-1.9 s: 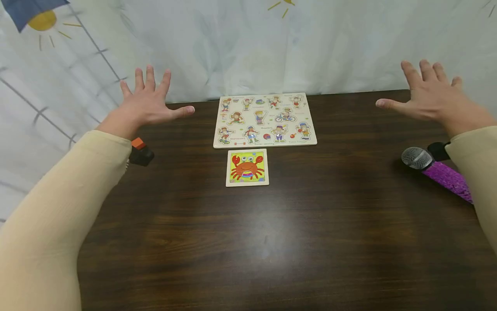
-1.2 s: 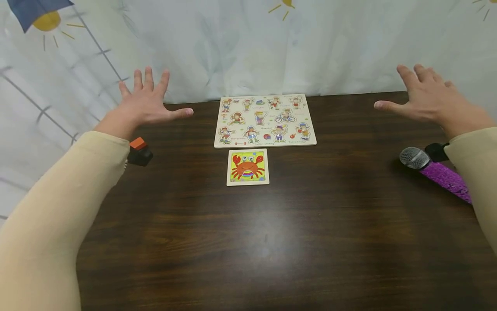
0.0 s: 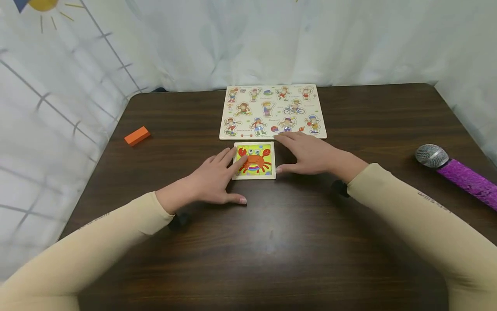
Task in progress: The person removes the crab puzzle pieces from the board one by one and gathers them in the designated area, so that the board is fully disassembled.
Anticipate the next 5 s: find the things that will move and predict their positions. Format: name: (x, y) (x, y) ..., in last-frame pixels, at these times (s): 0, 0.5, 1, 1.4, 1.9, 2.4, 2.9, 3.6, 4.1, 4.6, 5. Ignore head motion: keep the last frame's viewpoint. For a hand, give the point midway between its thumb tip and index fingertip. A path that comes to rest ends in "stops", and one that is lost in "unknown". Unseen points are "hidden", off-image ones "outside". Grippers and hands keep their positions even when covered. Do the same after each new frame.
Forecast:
yellow jigsaw piece with red claw: (242, 152) (242, 152) (242, 152) (242, 152) (242, 152) (242, 152) (242, 152) (243, 153) (243, 152) (243, 151) (262, 138)
right hand: (269, 154) (253, 164) (236, 154) (234, 155) (235, 155) (234, 155) (237, 153) (231, 152) (232, 146) (234, 146) (253, 132)

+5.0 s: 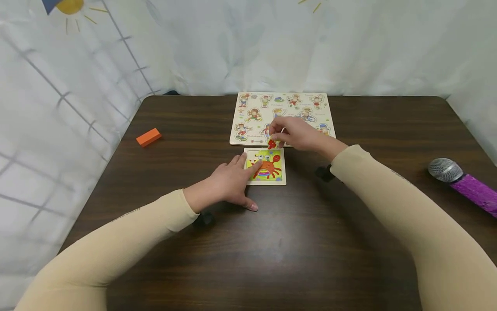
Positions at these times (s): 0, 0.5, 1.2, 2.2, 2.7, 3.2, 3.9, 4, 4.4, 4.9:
yellow jigsaw piece with red claw: (273, 143) (304, 153) (305, 155) (304, 154) (305, 155) (304, 154) hidden hidden hidden hidden
right hand: (265, 138) (294, 151) (297, 152) (300, 155) (301, 155) (297, 153) (263, 153) (259, 154) (251, 157) (252, 157)

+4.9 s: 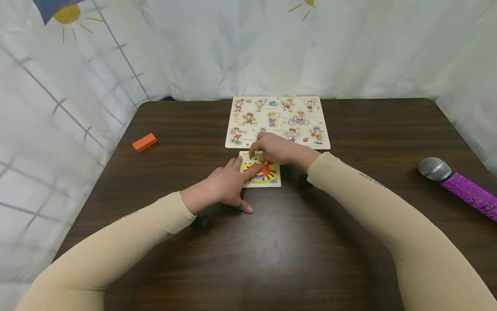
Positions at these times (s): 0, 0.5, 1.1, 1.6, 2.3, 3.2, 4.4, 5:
yellow jigsaw piece with crab eyes: (258, 158) (257, 158) (256, 158) (257, 157) (266, 151) (316, 156) stops
right hand: (247, 160) (247, 160) (247, 156) (249, 157) (261, 150) (312, 154) stops

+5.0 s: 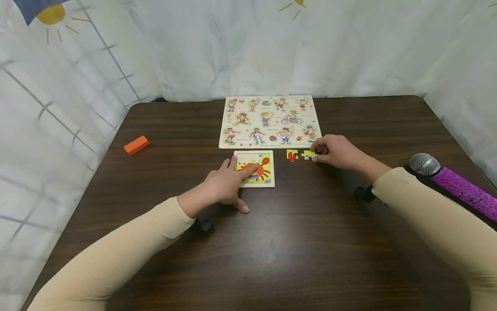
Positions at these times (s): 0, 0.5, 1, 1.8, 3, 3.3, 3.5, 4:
yellow jigsaw piece with red claw and blue patch: (265, 160) (265, 160) (265, 160) (265, 160) (265, 158) (264, 157) (266, 155) (310, 146)
right hand: (306, 156) (306, 156) (306, 155) (258, 160) (255, 157) (255, 155) (257, 153) (303, 146)

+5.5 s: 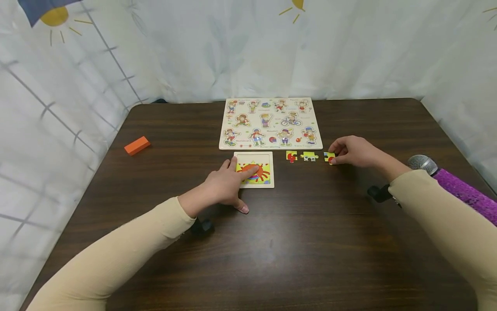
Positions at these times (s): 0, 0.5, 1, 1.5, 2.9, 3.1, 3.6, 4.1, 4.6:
right hand: (325, 158) (324, 158) (324, 158) (293, 157) (243, 165) (240, 164) (239, 165) stops

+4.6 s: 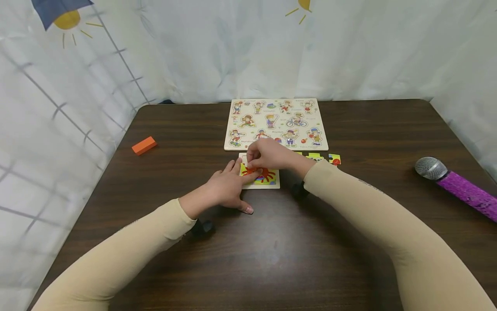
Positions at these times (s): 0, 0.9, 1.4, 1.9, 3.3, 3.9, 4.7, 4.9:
yellow jigsaw piece with crab legs: (247, 169) (274, 160) (297, 169) (298, 172) (297, 172) (295, 172) hidden hidden
right hand: (241, 167) (269, 158) (293, 168) (293, 171) (295, 175) (287, 171) (255, 169) (255, 169)

